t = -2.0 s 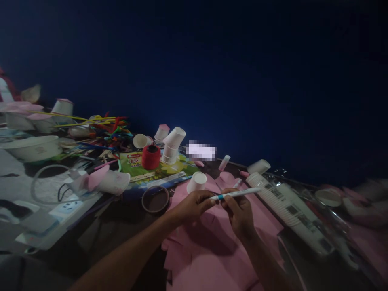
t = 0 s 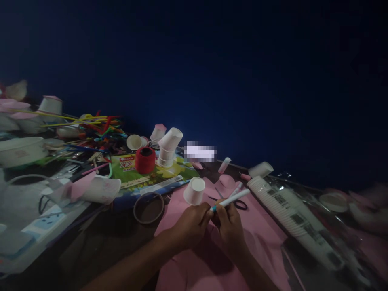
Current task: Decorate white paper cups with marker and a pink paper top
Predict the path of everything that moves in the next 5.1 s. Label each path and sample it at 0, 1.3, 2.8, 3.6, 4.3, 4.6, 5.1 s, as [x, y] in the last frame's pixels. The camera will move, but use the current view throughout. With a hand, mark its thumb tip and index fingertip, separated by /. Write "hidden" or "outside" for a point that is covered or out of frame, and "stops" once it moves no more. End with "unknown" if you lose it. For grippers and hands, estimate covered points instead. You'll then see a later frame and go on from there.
white marker with teal band: [230, 200] [204, 212] stops
pink and white glue stick tube: [224, 167] [224, 167] [224, 167] [228, 170] [234, 174] [229, 180] [242, 176]
teal and white glue stick end: [227, 160] [227, 160] [227, 160] [228, 159] [228, 157] [224, 165] [220, 165]
small pink paper cutout: [226, 182] [226, 182] [215, 177] [218, 188] stops
left hand: [212, 210]/[212, 220] [200, 197]/[195, 178] [197, 200]/[197, 182] stops

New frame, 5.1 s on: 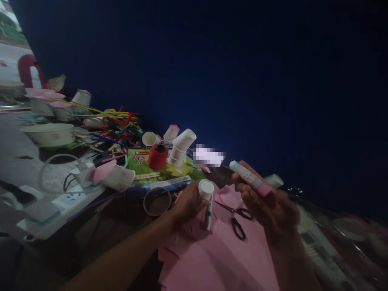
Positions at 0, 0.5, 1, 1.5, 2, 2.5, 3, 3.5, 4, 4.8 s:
pink and white glue stick tube: [254, 181] [237, 184] [223, 187] [223, 190] [223, 191] [222, 190] [221, 189] [229, 184] [242, 181] [237, 186]
teal and white glue stick end: [235, 167] [221, 178] [204, 188] [207, 191] [205, 190] [205, 190] [204, 189] [210, 181] [209, 216] [209, 216]
left hand: [205, 201]/[207, 185] [207, 193]/[203, 176] [211, 192]/[209, 181] [213, 196]/[210, 186] [213, 195]/[209, 185] [213, 196]/[210, 186] [212, 195]/[209, 186] [216, 199]/[209, 179] [212, 199]/[208, 177] [208, 199]/[201, 174]
right hand: [271, 183]/[242, 168] [249, 183]/[237, 182] [230, 185]/[228, 178] [234, 176]/[234, 196] [233, 178]/[236, 194] [231, 180]/[230, 193] [229, 181]/[231, 192] [228, 183]/[221, 180] [236, 177]/[234, 177] [232, 181]/[235, 185]

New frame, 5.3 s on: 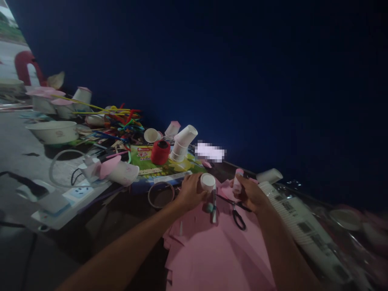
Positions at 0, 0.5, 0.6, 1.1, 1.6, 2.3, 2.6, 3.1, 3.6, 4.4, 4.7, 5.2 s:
pink and white glue stick tube: [238, 182] [217, 182] stops
teal and white glue stick end: [210, 208] [210, 208] [210, 208] [212, 208] [225, 192] [220, 177] [217, 178] [217, 179] [217, 177] [216, 178] stops
right hand: [234, 172]/[235, 183] [222, 191]/[224, 191] [216, 201]/[219, 200] [213, 208]/[212, 208] [228, 192]/[225, 190] [220, 177]/[220, 174] [218, 177]/[217, 176] [218, 177]/[218, 179] [219, 175]/[219, 174] [217, 176]/[219, 181] [219, 175]/[220, 178] [217, 179]/[221, 182]

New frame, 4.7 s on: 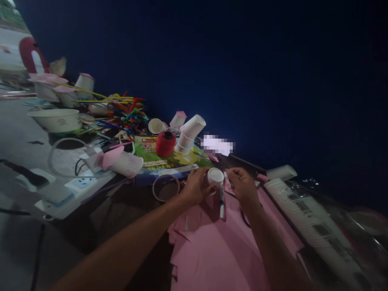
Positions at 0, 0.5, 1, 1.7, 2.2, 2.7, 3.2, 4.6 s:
teal and white glue stick end: [226, 175] [227, 176] [224, 178] [223, 182] [228, 175] [216, 188] [217, 185] [226, 176]
left hand: [214, 188]/[211, 170] [214, 190]/[212, 173] [215, 191]/[211, 172] [217, 191]/[213, 174] [217, 193]/[214, 174] [217, 191]/[213, 178] [216, 191]/[212, 177] [215, 189]/[213, 174]
right hand: [227, 170]/[228, 173] [225, 173]/[228, 177] [218, 176]/[221, 177] [219, 183]/[219, 181] [225, 176]/[223, 173] [217, 188]/[212, 188] [217, 186]/[212, 184] [227, 174]/[223, 172]

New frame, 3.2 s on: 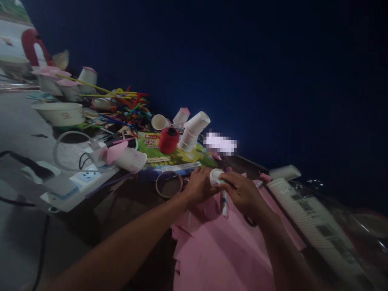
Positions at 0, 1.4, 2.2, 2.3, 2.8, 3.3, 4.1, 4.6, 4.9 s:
teal and white glue stick end: [221, 183] [230, 173] [229, 176] [229, 177] [235, 180] [239, 173] [236, 171] [235, 172] [234, 175]
right hand: [221, 183]/[216, 181] [231, 172]/[227, 170] [227, 177]/[226, 176] [228, 177]/[227, 177] [234, 178]/[232, 178] [242, 168]/[235, 171] [238, 167]/[240, 175] [238, 166]/[236, 175] [235, 168]/[239, 177]

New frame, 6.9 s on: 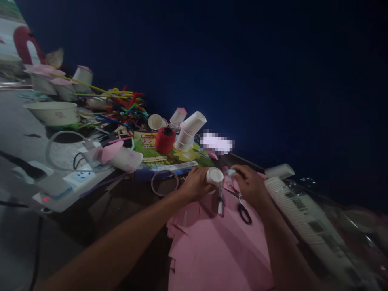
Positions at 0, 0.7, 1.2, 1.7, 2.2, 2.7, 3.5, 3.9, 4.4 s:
teal and white glue stick end: [232, 172] [224, 172] [228, 175] [232, 170] [232, 170] [226, 171] [253, 185] hidden hidden
small pink paper cutout: hidden hidden hidden hidden hidden hidden [239, 181] [239, 180] [252, 169]
left hand: [215, 186]/[216, 174] [215, 188]/[216, 173] [214, 187]/[215, 173] [215, 190]/[214, 169] [215, 186]/[214, 167] [216, 186]/[209, 168] [216, 187]/[213, 170] stops
right hand: [233, 174]/[228, 170] [233, 178]/[221, 172] [237, 176]/[226, 170] [234, 170]/[231, 165] [233, 171]/[232, 167] [227, 172]/[227, 169] [254, 184]/[250, 182] [241, 182]/[239, 175] [254, 168]/[251, 164]

